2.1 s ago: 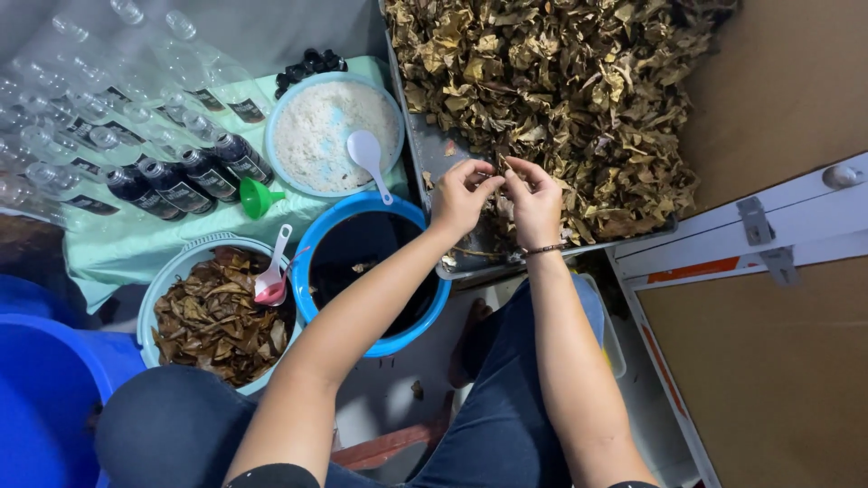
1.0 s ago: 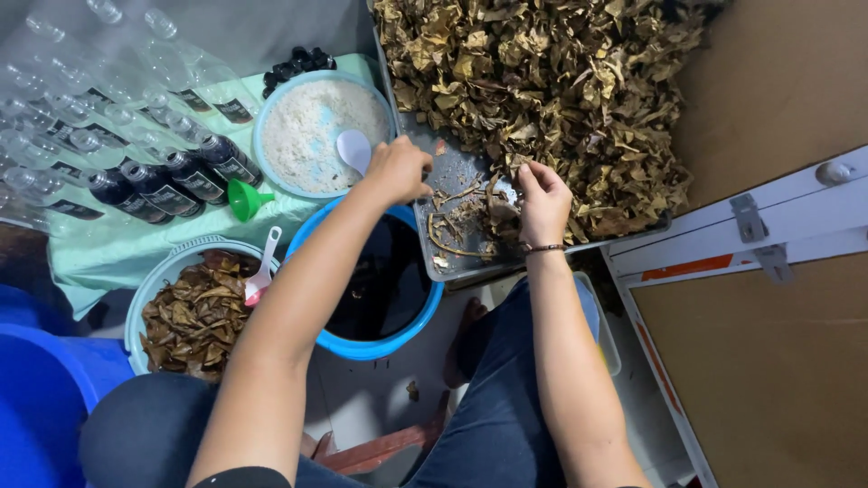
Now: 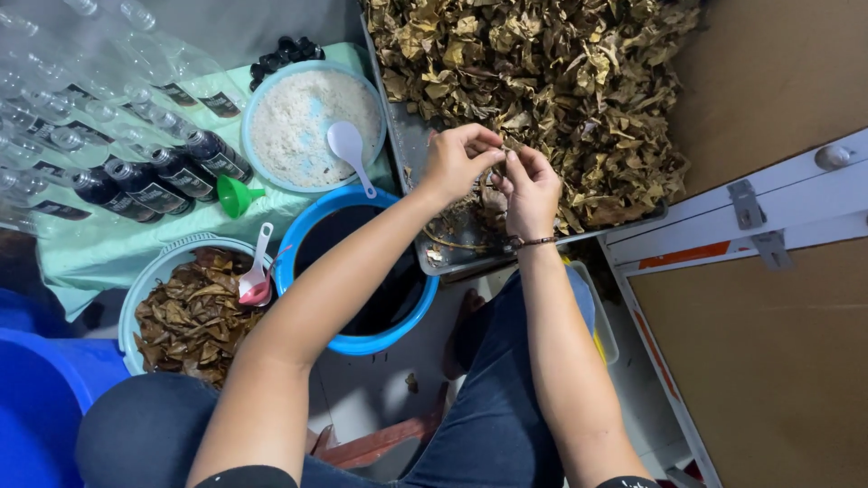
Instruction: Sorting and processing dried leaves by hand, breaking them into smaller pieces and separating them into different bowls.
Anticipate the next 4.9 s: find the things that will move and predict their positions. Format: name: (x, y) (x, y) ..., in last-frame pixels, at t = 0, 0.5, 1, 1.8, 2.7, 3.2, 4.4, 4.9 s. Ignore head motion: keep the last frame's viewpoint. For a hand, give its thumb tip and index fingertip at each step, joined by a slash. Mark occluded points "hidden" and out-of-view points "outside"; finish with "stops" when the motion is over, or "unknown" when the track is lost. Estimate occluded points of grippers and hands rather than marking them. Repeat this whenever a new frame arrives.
small bunch of dried brown leaves: (507, 149) (515, 148) (537, 151) (497, 157) (513, 155) (511, 155) (507, 143) (507, 143)
left hand: (502, 157)/(503, 144) (489, 143)/(480, 140) (477, 193)/(483, 189) (499, 182)/(500, 159) (450, 156)/(459, 143) (465, 170)/(465, 162) (488, 136)/(489, 134) (393, 107)/(395, 94)
right hand: (512, 153)/(513, 149) (520, 151)/(525, 149) (543, 152)/(547, 151) (508, 161)/(511, 155) (528, 156)/(535, 153) (524, 155)/(534, 150) (514, 156)/(521, 146) (519, 152)/(526, 147)

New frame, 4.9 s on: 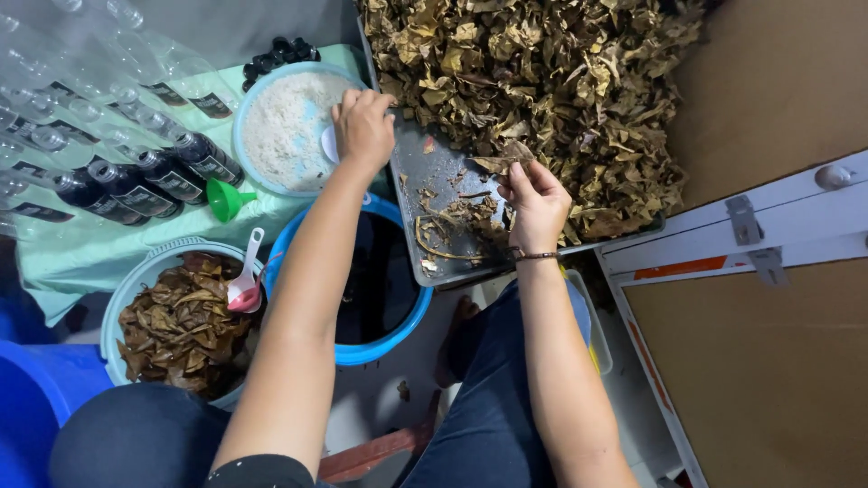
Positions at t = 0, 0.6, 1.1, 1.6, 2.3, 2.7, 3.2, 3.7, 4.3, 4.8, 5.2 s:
small bunch of dried brown leaves: (507, 159) (501, 158) (501, 158) (500, 161) (501, 161) (497, 162) (481, 168) (454, 197) (330, 274) (78, 423) outside
left hand: (391, 117)/(394, 104) (387, 109)/(391, 104) (396, 97)/(394, 101) (388, 110)/(395, 112) (411, 140)/(418, 122) (440, 138)/(442, 114) (463, 179)/(468, 152) (450, 222)/(448, 185) (323, 280)/(322, 262) (94, 425)/(79, 415) outside
right hand: (519, 169)/(526, 163) (514, 169)/(517, 162) (513, 170)/(514, 165) (511, 173)/(513, 166) (513, 171)/(517, 164) (507, 171)/(512, 164) (503, 180)/(507, 167) (464, 208)/(469, 193) (332, 293)/(347, 232) (94, 418)/(74, 432) outside

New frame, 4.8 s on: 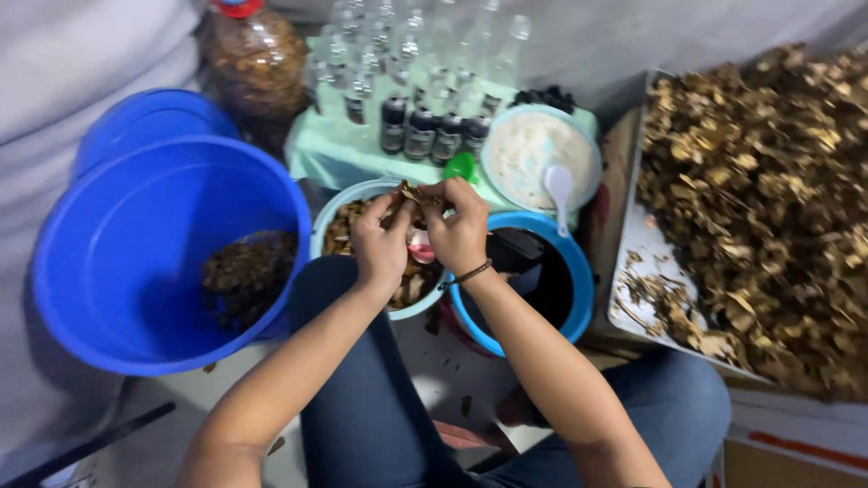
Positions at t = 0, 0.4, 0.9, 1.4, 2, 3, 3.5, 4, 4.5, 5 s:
small bunch of dried brown leaves: (412, 194) (288, 199) (212, 214) (203, 238) (184, 253) (140, 236) (158, 230) (139, 236) (149, 239) (149, 239)
left hand: (411, 203)/(407, 192) (306, 220)/(295, 197) (239, 224)/(210, 205) (219, 245)/(209, 242) (192, 266)/(186, 253) (117, 232)/(138, 245) (160, 238)/(134, 213) (145, 234)/(161, 233) (118, 230)/(147, 240) (146, 241)/(150, 241)
right hand: (422, 196)/(421, 193) (304, 200)/(288, 186) (256, 255)/(222, 186) (191, 247)/(167, 248) (198, 250)/(200, 253) (141, 229)/(149, 235) (162, 214)/(175, 219) (147, 240)/(112, 221) (151, 232)/(174, 252) (144, 231)/(191, 253)

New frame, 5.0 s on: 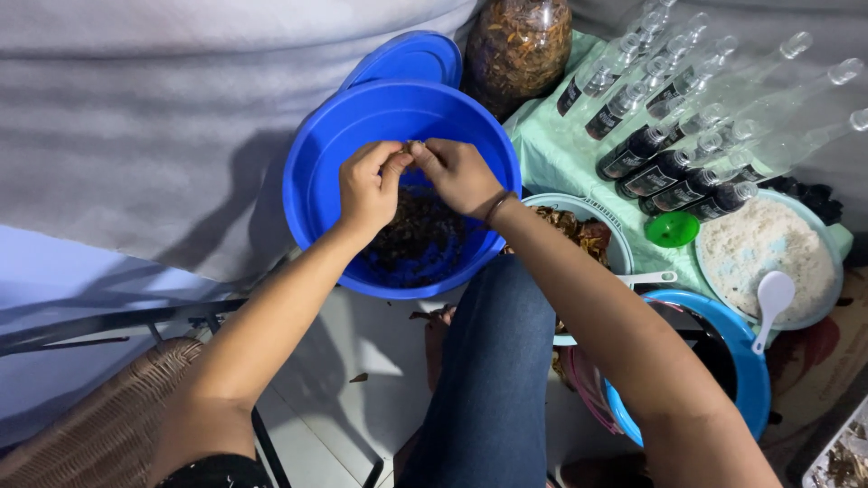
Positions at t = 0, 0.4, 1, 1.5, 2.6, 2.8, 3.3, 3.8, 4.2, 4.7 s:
left hand: (411, 150)/(410, 152) (412, 147)/(407, 169) (413, 155)/(422, 138) (405, 143)/(408, 155) (410, 161)/(408, 152) (396, 147)/(405, 147) (389, 123)/(406, 143) (421, 160)/(415, 139) (397, 142)/(405, 145) (393, 140)/(405, 161)
right hand: (412, 142)/(425, 175) (415, 159)/(413, 143) (419, 160)/(422, 168) (417, 144)/(410, 133) (419, 166)/(425, 139) (407, 170)/(397, 134) (400, 128)/(406, 155) (417, 133)/(416, 168) (404, 167)/(404, 136) (406, 155)/(420, 164)

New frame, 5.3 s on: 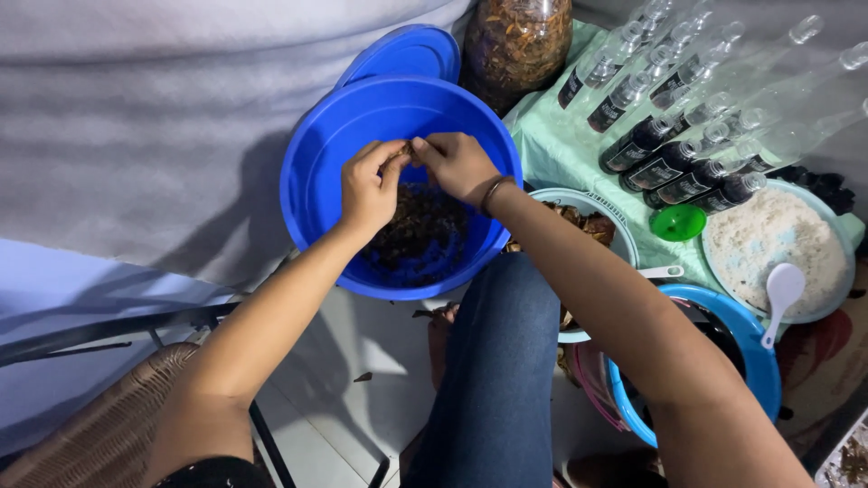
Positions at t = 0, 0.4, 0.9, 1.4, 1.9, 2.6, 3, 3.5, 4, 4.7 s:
left hand: (405, 154)/(411, 144) (401, 152)/(408, 163) (394, 144)/(406, 166) (388, 142)/(398, 168) (402, 144)/(411, 128) (404, 152)/(410, 164) (406, 146)/(406, 157) (402, 154)/(400, 148) (424, 170)/(418, 158) (679, 232)/(696, 220)
right hand: (414, 138)/(419, 171) (414, 156)/(428, 154) (405, 150)/(422, 167) (406, 149)/(413, 159) (414, 137)/(422, 168) (420, 156)/(412, 145) (416, 151)/(416, 177) (457, 170)/(458, 175) (686, 284)/(681, 271) outside

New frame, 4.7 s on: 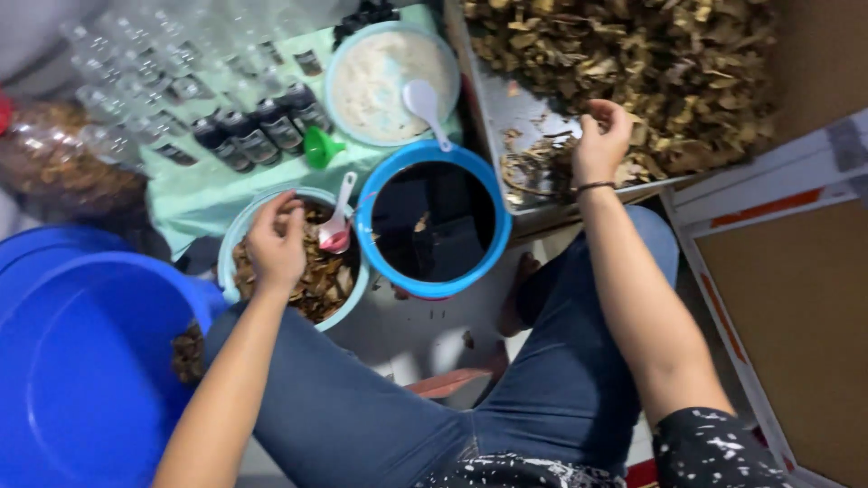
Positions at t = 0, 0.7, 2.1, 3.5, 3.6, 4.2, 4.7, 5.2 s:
dried olive-brown leaf pieces: hidden hidden (591, 89) (556, 95) (560, 95) (572, 87) (577, 85) (561, 75)
left hand: (299, 212)/(293, 195) (507, 84)/(516, 65) (524, 38)/(520, 31) (526, 77)/(531, 65) (524, 72)/(528, 57) (521, 76)/(520, 62) (529, 80)/(531, 61) (561, 83)/(558, 64)
right hand: (584, 119)/(592, 103) (647, 85)/(645, 78) (599, 76)/(592, 73) (560, 94)/(564, 91) (567, 94)/(571, 90) (574, 90)/(581, 89) (577, 84)/(582, 81) (561, 85)/(562, 75)

